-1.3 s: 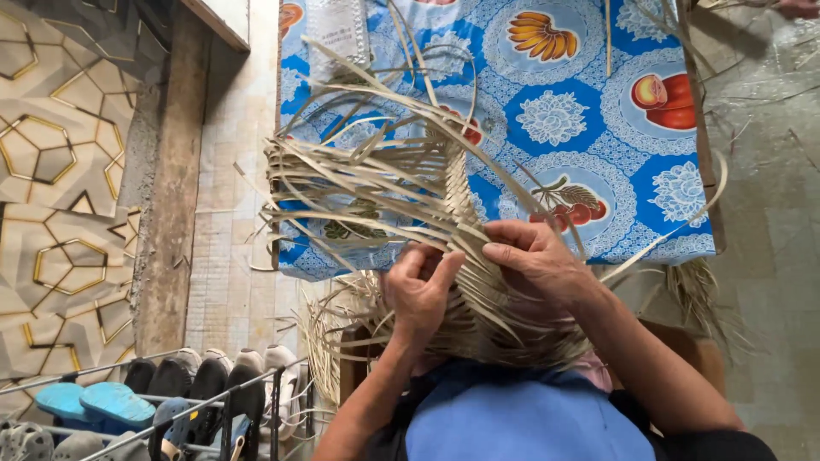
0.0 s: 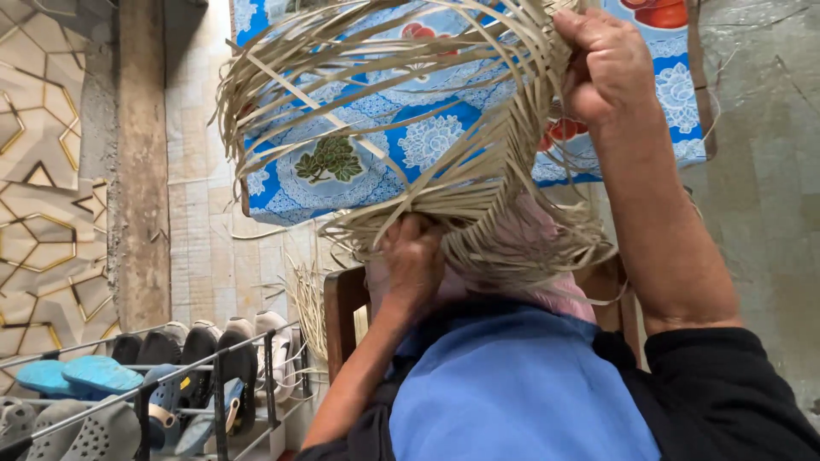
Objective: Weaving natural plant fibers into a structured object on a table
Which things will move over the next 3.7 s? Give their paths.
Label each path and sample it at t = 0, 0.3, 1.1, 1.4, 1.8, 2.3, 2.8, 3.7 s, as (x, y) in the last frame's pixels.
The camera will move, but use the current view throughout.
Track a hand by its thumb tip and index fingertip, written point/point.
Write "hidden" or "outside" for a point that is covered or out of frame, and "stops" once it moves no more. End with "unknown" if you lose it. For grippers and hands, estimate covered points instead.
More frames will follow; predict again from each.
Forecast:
partly woven plant fiber strips: (493, 147) (480, 161) (458, 150) (462, 147) (448, 179) (450, 165) (448, 145) (450, 143)
left hand: (436, 243)/(439, 235) (414, 318)/(406, 314) (446, 292)/(474, 285) (432, 276)/(450, 268) (461, 275)/(463, 265) (471, 214)/(464, 204) (449, 199)/(449, 188) (449, 173)/(450, 156)
right hand: (561, 14)/(559, 13) (522, 103)/(520, 96) (483, 76)/(482, 85) (487, 76)/(492, 85) (466, 147)/(476, 148) (467, 147)/(477, 144) (503, 79)/(497, 84) (475, 121)/(470, 120)

